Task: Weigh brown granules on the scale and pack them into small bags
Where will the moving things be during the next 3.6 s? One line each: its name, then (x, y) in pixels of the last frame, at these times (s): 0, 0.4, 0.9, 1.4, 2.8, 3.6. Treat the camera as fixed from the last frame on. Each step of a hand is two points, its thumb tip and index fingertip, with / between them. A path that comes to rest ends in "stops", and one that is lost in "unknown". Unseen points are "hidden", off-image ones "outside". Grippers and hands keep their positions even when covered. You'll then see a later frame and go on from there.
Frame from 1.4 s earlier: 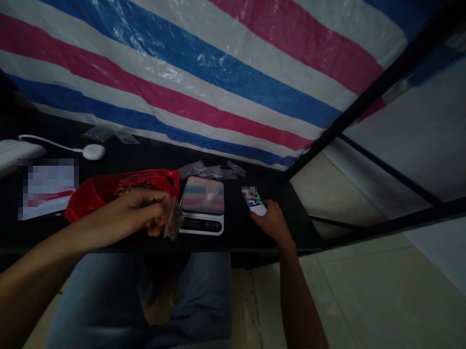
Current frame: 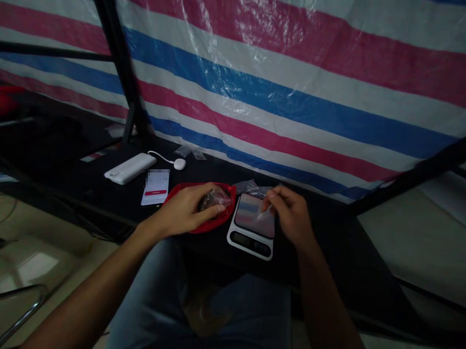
small clear zip bag: (213, 201) (196, 189) (198, 190) (201, 188) (232, 173) (232, 173)
left hand: (224, 206)/(220, 200) (201, 189)/(198, 183) (201, 186)/(203, 183) (198, 189)/(206, 185) (206, 197)/(211, 199) (262, 204)/(265, 211)
right hand: (265, 191)/(265, 206) (278, 182)/(279, 194) (276, 185)/(277, 198) stops

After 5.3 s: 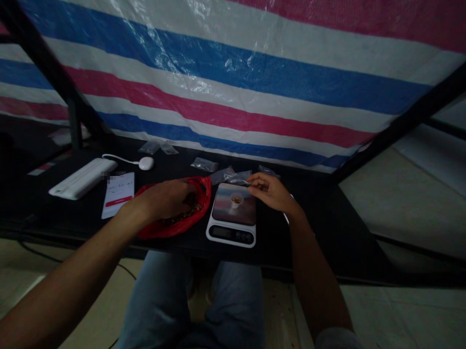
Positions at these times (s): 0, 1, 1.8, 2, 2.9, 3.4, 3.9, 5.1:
left hand: (187, 204)/(197, 200) (188, 193)/(197, 195) (235, 199)/(241, 206) (237, 198)/(244, 204) (222, 191)/(224, 194) (229, 188)/(233, 193) unknown
right hand: (248, 190)/(247, 185) (300, 225)/(309, 227) (298, 222)/(310, 226) (297, 206)/(304, 212) (245, 168)/(246, 177) (246, 171)/(247, 181) (243, 173)/(245, 184) (247, 173)/(248, 182)

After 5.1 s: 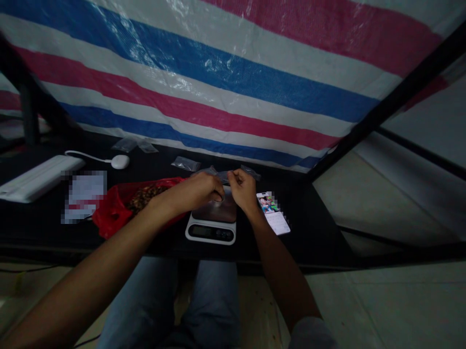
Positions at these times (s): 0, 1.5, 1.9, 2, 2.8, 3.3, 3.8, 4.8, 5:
small clear zip bag: (206, 171) (206, 171) (206, 171) (206, 171) (206, 171) (206, 171) (205, 170) (203, 170) (207, 156)
left hand: (218, 197)/(222, 204) (163, 198)/(168, 201) (169, 195)/(176, 197) (179, 195)/(184, 196) (216, 198)/(224, 202) (221, 196)/(227, 197) (216, 196)/(232, 190) (217, 174)/(215, 168) (216, 165)/(219, 151)
right hand: (228, 172)/(228, 181) (276, 218)/(277, 203) (283, 224)/(278, 204) (285, 224)/(278, 204) (287, 218)/(283, 209) (264, 220)/(263, 218) (230, 207)/(227, 208) (226, 172)/(223, 173) (225, 182)/(223, 175)

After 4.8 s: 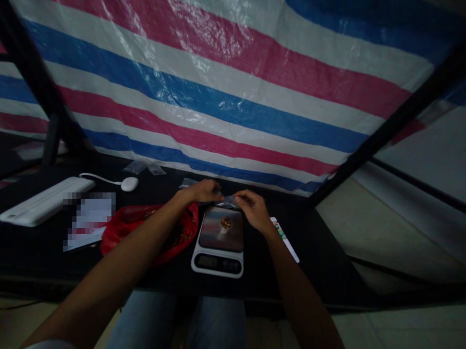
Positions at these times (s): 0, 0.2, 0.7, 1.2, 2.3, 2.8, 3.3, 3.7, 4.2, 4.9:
small clear plastic cup: (225, 226) (225, 226) (226, 220) (228, 210) (228, 208) (232, 202) (230, 218) (225, 223) stops
small clear zip bag: (212, 195) (218, 182) (213, 201) (215, 201) (216, 202) (212, 197) (190, 200) (185, 196) (189, 196) (201, 196)
left hand: (224, 198)/(221, 192) (224, 190)/(226, 176) (217, 217)/(221, 189) (223, 218)/(224, 192) (226, 218)/(226, 191) (225, 212)/(223, 188) (207, 188)/(193, 193) (202, 176)/(190, 185) (202, 193)/(194, 192) (205, 190)/(203, 189)
right hand: (234, 197)/(231, 198) (234, 208)/(231, 200) (228, 226)/(227, 215) (226, 216)/(223, 202) (224, 211)/(225, 199) (233, 203)/(234, 195) (225, 226)/(225, 215) (222, 218)/(223, 208) (190, 242)/(190, 245) (161, 239)/(161, 232)

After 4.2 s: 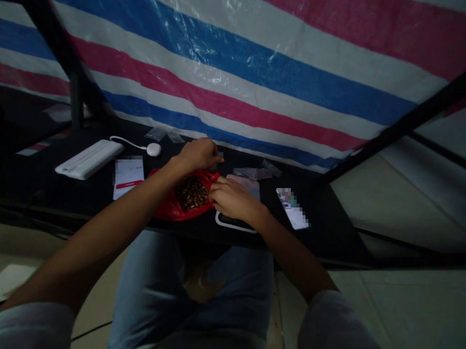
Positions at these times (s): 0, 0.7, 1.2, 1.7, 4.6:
small clear zip bag: (216, 160) (220, 160) (220, 162) (220, 163) (210, 173)
left hand: (224, 161)/(215, 160) (226, 157)/(223, 157) (225, 155)/(225, 156) (220, 162)/(222, 167) (183, 191)/(191, 190)
right hand: (214, 202)/(214, 205) (191, 197)/(189, 191) (184, 193)/(182, 197) (186, 187)/(184, 194) (218, 179)/(210, 181)

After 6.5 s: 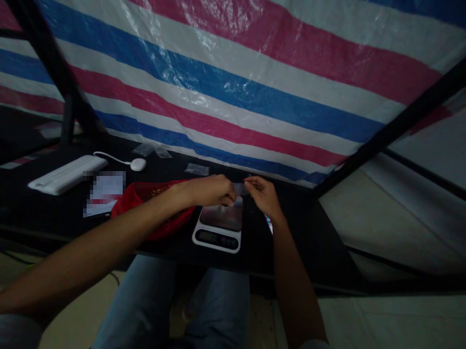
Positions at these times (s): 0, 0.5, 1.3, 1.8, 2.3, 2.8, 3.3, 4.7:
right hand: (244, 183)/(242, 182) (238, 183)/(235, 181) (181, 205)/(173, 212) (214, 198)/(206, 198) (226, 203)/(224, 200) (264, 201)/(263, 198) (288, 222)/(285, 220) (284, 234)/(283, 220)

